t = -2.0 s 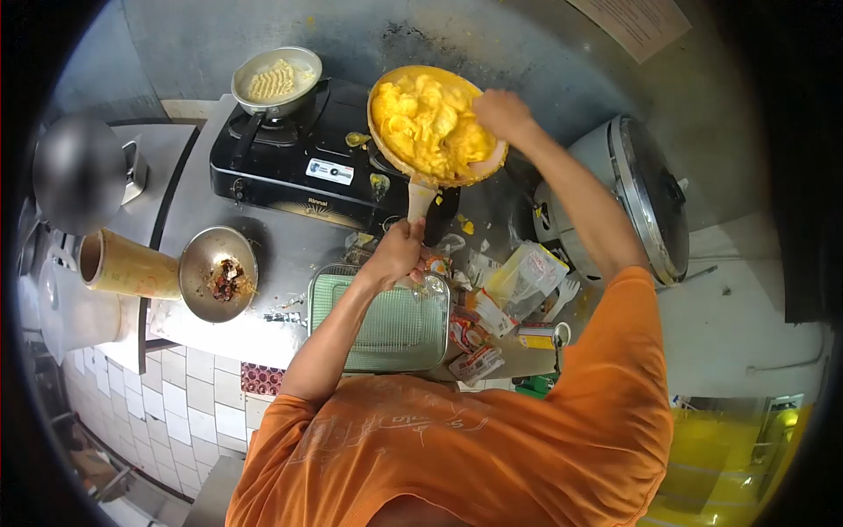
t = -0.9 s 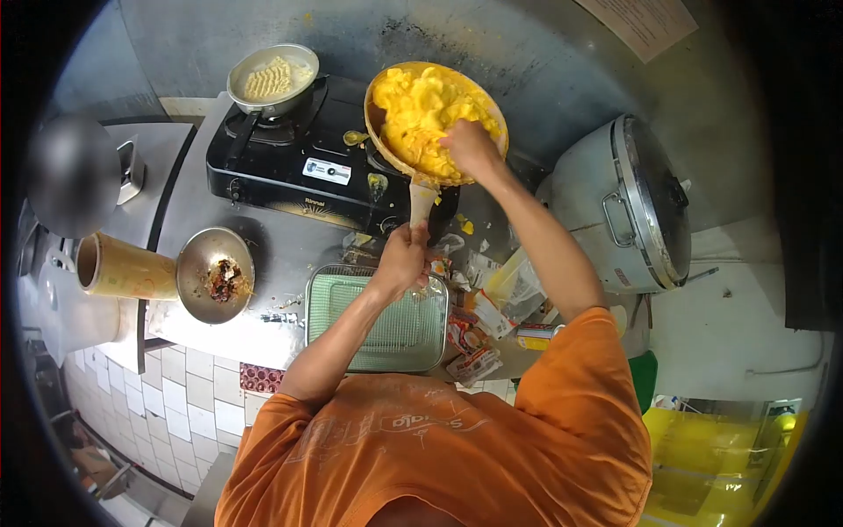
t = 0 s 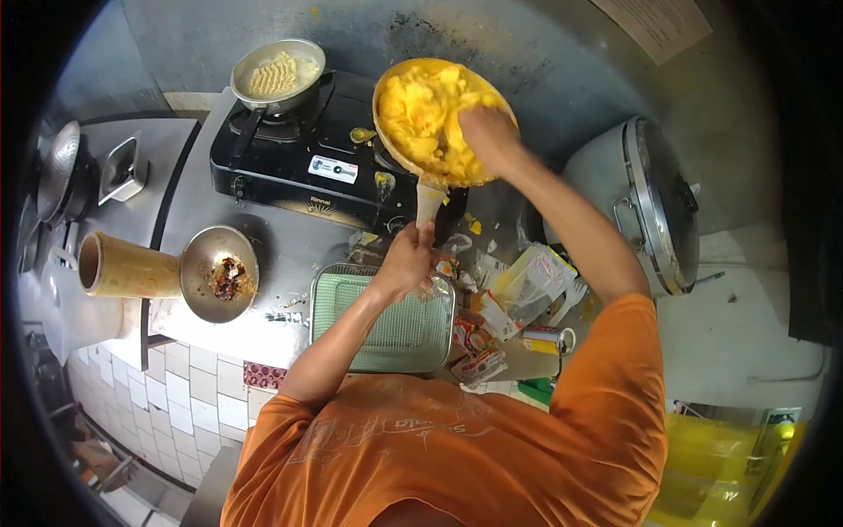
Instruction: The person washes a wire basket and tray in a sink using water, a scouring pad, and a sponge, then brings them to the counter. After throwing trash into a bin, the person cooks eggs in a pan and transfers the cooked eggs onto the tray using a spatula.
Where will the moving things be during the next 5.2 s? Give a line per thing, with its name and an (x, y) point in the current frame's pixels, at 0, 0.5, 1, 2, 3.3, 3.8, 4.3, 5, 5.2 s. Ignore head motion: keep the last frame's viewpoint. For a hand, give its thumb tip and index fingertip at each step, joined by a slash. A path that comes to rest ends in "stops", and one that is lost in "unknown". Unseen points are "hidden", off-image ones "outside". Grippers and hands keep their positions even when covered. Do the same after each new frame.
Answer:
scrambled eggs: (432, 119) (434, 119) (440, 112) (438, 116) (449, 122) stops
yellow spatula: hidden hidden hidden (465, 151) (477, 183) stops
wire mesh basket: (382, 318) (382, 318) (382, 318) (382, 318) (379, 324) (365, 321) stops
light green tray: (382, 323) (382, 323) (382, 323) (382, 323) (377, 328) (356, 323) stops
clear and yellow oil pouch: (527, 285) (527, 285) (527, 285) (527, 285) (527, 285) (527, 285) (579, 327) (650, 381) (620, 360)
bunch of empty plastic wrappers: (474, 345) (474, 345) (474, 345) (474, 345) (474, 345) (474, 345) (469, 324) (484, 302) (482, 303)
left hand: (434, 222)/(435, 242) (432, 220)/(433, 242) (436, 220)/(436, 240) (426, 221)/(438, 240) (356, 270)/(368, 270) (454, 319)/(484, 275) (463, 323)/(492, 273) (474, 289)/(501, 265) (472, 294)/(500, 273)
right hand: (472, 129)/(477, 128) (475, 138)/(478, 128) (437, 163)/(445, 157) (484, 155)/(493, 152) (465, 382)/(493, 353) (468, 360)/(519, 351) (516, 324)/(527, 322) (614, 399)/(614, 400) (593, 370)/(592, 375)

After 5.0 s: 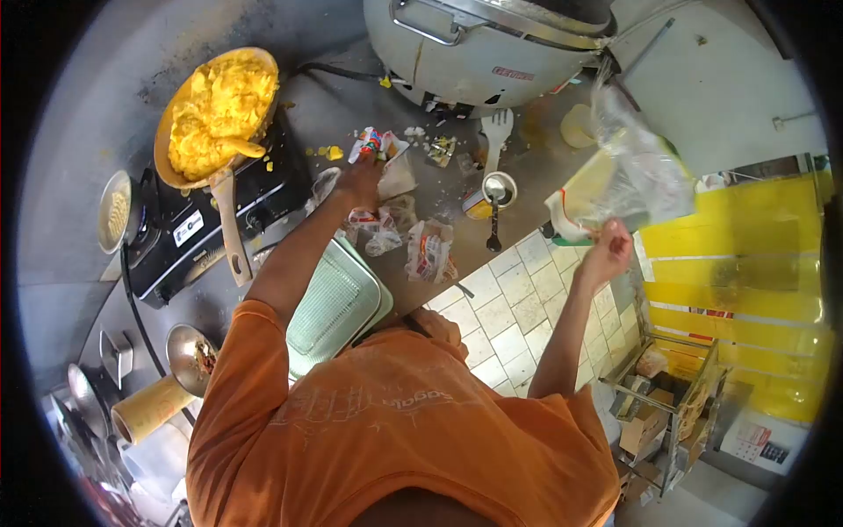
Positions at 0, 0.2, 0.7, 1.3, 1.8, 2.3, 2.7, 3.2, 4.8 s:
clear and yellow oil pouch: (622, 182) (586, 168) (574, 155) stops
bunch of empty plastic wrappers: (393, 211) (391, 213) (379, 210) (355, 230) (320, 233) (344, 226) (449, 272) (515, 345) (609, 205)
small crumpled scrap: hidden hidden hidden hidden hidden hidden (334, 231) (389, 251) hidden
left hand: (371, 208)/(380, 165) (374, 213)/(385, 173) (349, 217)/(355, 168) (342, 247)/(349, 226) (293, 243)/(278, 221) (312, 252)/(297, 211) (331, 267)/(332, 209) (375, 255)/(381, 248) (597, 246)/(589, 236)
right hand: (609, 223)/(610, 224) (574, 196)/(579, 202) (402, 265)/(423, 218) (351, 252)/(346, 204) (319, 242)/(322, 199) (336, 228)/(340, 209) (432, 271)/(443, 258) (520, 351)/(511, 339) (615, 211)/(616, 200)

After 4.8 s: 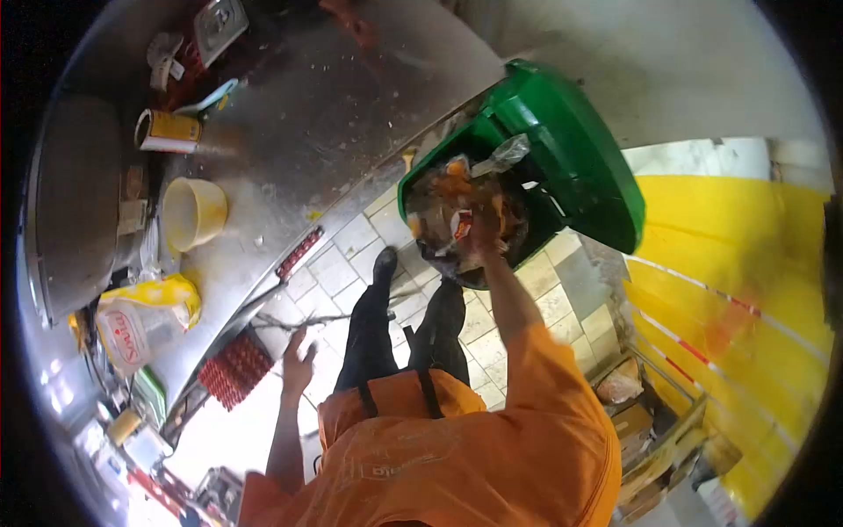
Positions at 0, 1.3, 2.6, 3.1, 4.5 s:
left hand: (316, 355)/(307, 337) (305, 440)/(304, 434) (90, 363)/(93, 365) stops
right hand: (469, 232)/(476, 210) (168, 477)/(164, 469) (55, 333)/(53, 328) (55, 347)/(52, 342) (51, 346)/(51, 341)

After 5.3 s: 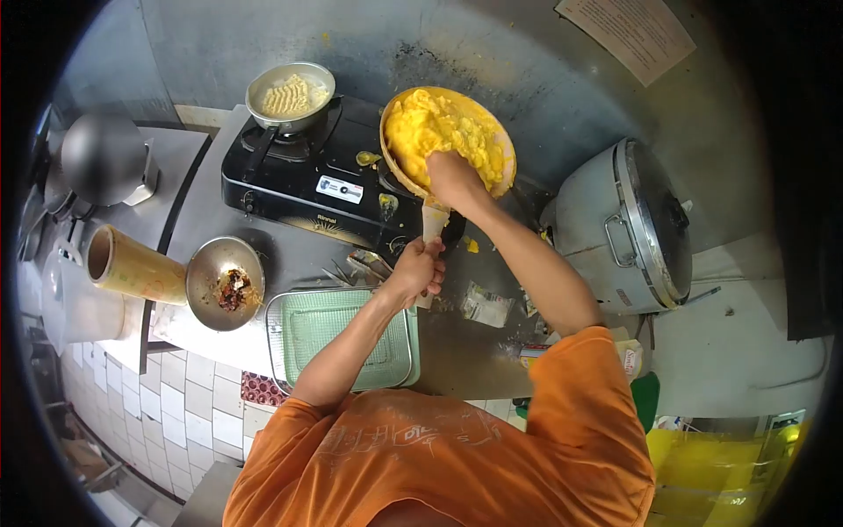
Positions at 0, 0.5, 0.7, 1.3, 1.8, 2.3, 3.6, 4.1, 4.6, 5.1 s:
tan frying pan: (447, 148) (446, 147) (447, 149) (447, 149) (447, 149) (447, 149) (447, 149) (447, 149) (448, 164) (409, 301)
scrambled eggs: (443, 138) (441, 143) (445, 145) (444, 144) (444, 144) (444, 144) (444, 144) (444, 144) (447, 159) (406, 294)
yellow spatula: (492, 149) (494, 150) (494, 151) (506, 208) (458, 289) (479, 277) (440, 362) (421, 350) (504, 354) (511, 344)
wire mesh basket: (341, 341) (341, 341) (341, 341) (341, 341) (343, 344) (344, 339) (419, 347) (413, 341) (413, 341) (424, 346)
light green tray: (352, 343) (352, 343) (352, 343) (352, 343) (351, 342) (352, 338) (416, 343) stops
black-handled scissors: (341, 275) (341, 275) (341, 275) (341, 275) hidden hidden (332, 282) (321, 279) stops
left hand: (441, 237)/(441, 250) (438, 237)/(442, 250) (398, 239)/(411, 260) (398, 266)/(388, 257) (277, 345)/(257, 331) (289, 353)/(274, 337) (336, 288)/(336, 271) (407, 263)/(409, 267) (446, 266)/(439, 259) (398, 429)/(388, 412)
right hand: (441, 174)/(443, 171) (487, 163)/(489, 160) (530, 146)/(529, 144) (511, 252)/(515, 239) (409, 328)/(422, 313) (432, 301)/(441, 314) (478, 379)/(480, 362) (449, 359)/(461, 342) (505, 388)/(503, 388) (479, 353)/(485, 359)

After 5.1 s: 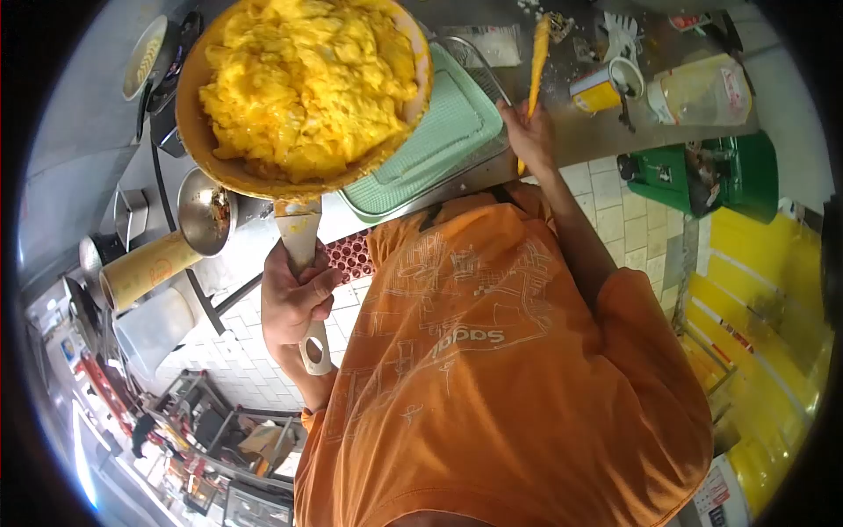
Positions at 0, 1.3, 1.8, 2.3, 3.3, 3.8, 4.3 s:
tan frying pan: (304, 92) (348, 78) (349, 77) (351, 71) (353, 73) (340, 76) (321, 58)
scrambled eggs: (308, 87) (365, 86) (379, 100) (362, 114) (351, 116) (355, 127) (357, 116)
yellow spatula: (536, 79) (505, 51) (492, 34) (432, 78) (439, 49) (428, 36) (415, 23)
wire mesh basket: (424, 132) (406, 130) stops
left hand: (338, 266)/(318, 246) (316, 196)/(295, 185) (314, 193)/(296, 183) (313, 191)/(298, 184) (313, 194)/(299, 185) (294, 202)/(286, 199) (277, 192)/(268, 190)
right hand: (493, 107)/(513, 114) (478, 80)/(499, 92) (492, 83)/(504, 81) (471, 102)/(480, 102) (528, 80)/(476, 49) (527, 96)/(489, 54) (499, 71)/(460, 30)

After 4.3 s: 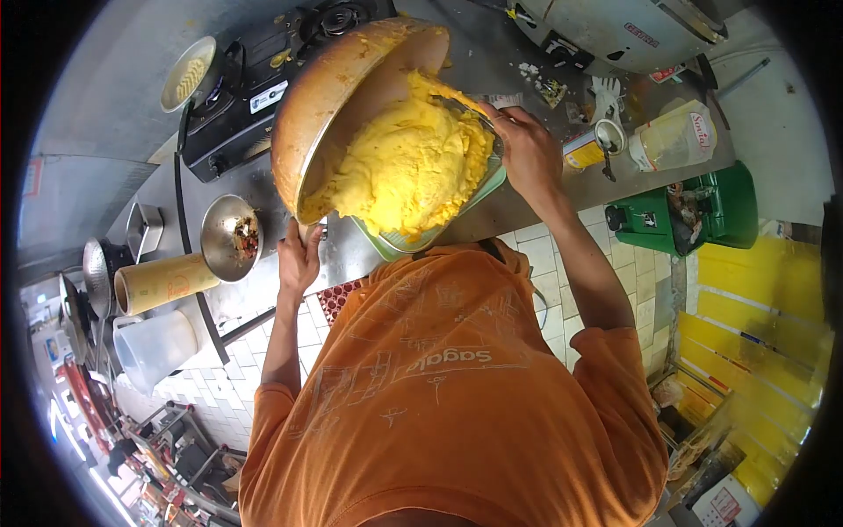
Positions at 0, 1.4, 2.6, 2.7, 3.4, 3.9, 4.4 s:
tan frying pan: (358, 112) (415, 85) (425, 113) (437, 119) (403, 73) (391, 31) (402, 51)
scrambled eggs: (411, 166) (431, 196) stops
yellow spatula: (452, 95) (429, 168) (481, 142) (482, 137) (483, 99) (413, 177) (452, 161)
left hand: (318, 226)/(308, 224) (359, 209)/(345, 199) (348, 236)/(338, 221) (351, 234)/(340, 219) (348, 211)/(336, 199) (349, 193)/(337, 187) (350, 201)/(339, 195)
right hand: (512, 137)/(486, 104) (461, 225)/(449, 174) (535, 153)/(502, 134) (545, 145)/(514, 120) (530, 156)/(511, 128) (450, 244)/(447, 199) (484, 217)/(478, 181)

